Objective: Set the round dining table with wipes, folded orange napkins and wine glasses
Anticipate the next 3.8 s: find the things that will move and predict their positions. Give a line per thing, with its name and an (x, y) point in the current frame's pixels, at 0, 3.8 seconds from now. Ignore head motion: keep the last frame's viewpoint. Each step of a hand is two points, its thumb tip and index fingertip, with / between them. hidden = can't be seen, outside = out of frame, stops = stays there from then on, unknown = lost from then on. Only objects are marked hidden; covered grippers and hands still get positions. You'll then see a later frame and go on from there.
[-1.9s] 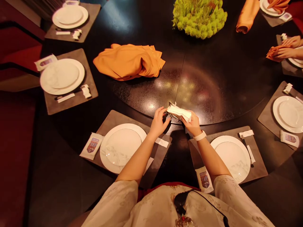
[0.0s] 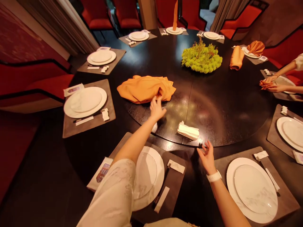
orange cloth napkin: (144, 89) outside
left hand: (165, 110)/(163, 98) outside

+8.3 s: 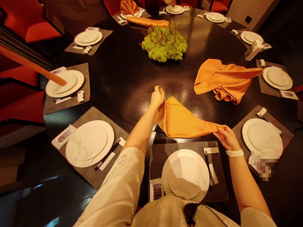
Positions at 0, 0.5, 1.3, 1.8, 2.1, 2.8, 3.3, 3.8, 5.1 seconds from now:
orange cloth napkin: (179, 120) (173, 115) (172, 110) (169, 114) (171, 114) (171, 114) (170, 114) (170, 113) (169, 118)
left hand: (163, 93)/(159, 88) (168, 122)/(169, 123) (158, 116)/(159, 117) (157, 118)/(156, 120) (172, 119)/(171, 110) (165, 110)/(165, 113) (165, 117)/(163, 117) (159, 125)/(163, 119) (179, 123)/(180, 123)
right hand: (217, 128)/(220, 127) (184, 96)/(184, 97) (183, 119)/(183, 119) (181, 116)/(182, 115) (173, 118)/(174, 110) (177, 111)/(178, 113) (177, 118)/(178, 115) (166, 127)/(164, 120) (176, 135)/(172, 133)

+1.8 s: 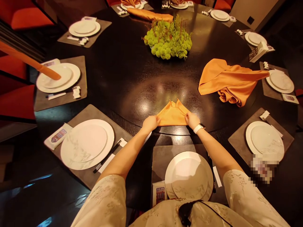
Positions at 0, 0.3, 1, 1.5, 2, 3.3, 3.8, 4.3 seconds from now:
left hand: (160, 119)/(158, 120) (175, 119)/(175, 110) (169, 111)/(168, 114) (169, 118)/(166, 117) (163, 126)/(167, 120) (183, 124)/(183, 125) (181, 123)/(180, 124) (177, 121)/(177, 120)
right hand: (185, 117)/(186, 116) (177, 119)/(177, 110) (180, 112)/(182, 114) (181, 119)/(182, 116) (170, 128)/(167, 121) (180, 137)/(176, 134) (180, 124)/(185, 123) (178, 112)/(179, 110)

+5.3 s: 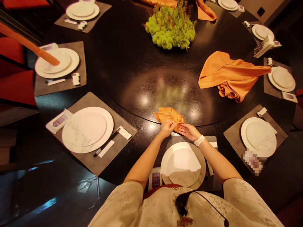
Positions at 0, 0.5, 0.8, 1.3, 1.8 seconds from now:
orange cloth napkin: (170, 117) (171, 116) (178, 106) stops
left hand: (176, 123)/(174, 126) (179, 124)/(176, 128) (186, 123)/(181, 126) (178, 120)/(176, 118) (180, 118)/(179, 122)
right hand: (180, 124)/(180, 125) (179, 123)/(177, 119) (184, 119)/(182, 112) (181, 113)/(181, 111) (181, 113)/(181, 110)

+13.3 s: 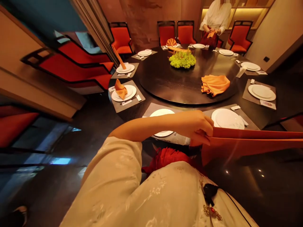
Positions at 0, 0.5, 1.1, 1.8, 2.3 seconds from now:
orange cloth napkin: (246, 144) (218, 103) (194, 31) (185, 90) (184, 87)
left hand: (210, 147)/(205, 143) (198, 85)/(191, 86) (175, 21)/(178, 20) (179, 105)/(175, 101) (176, 101)/(177, 99)

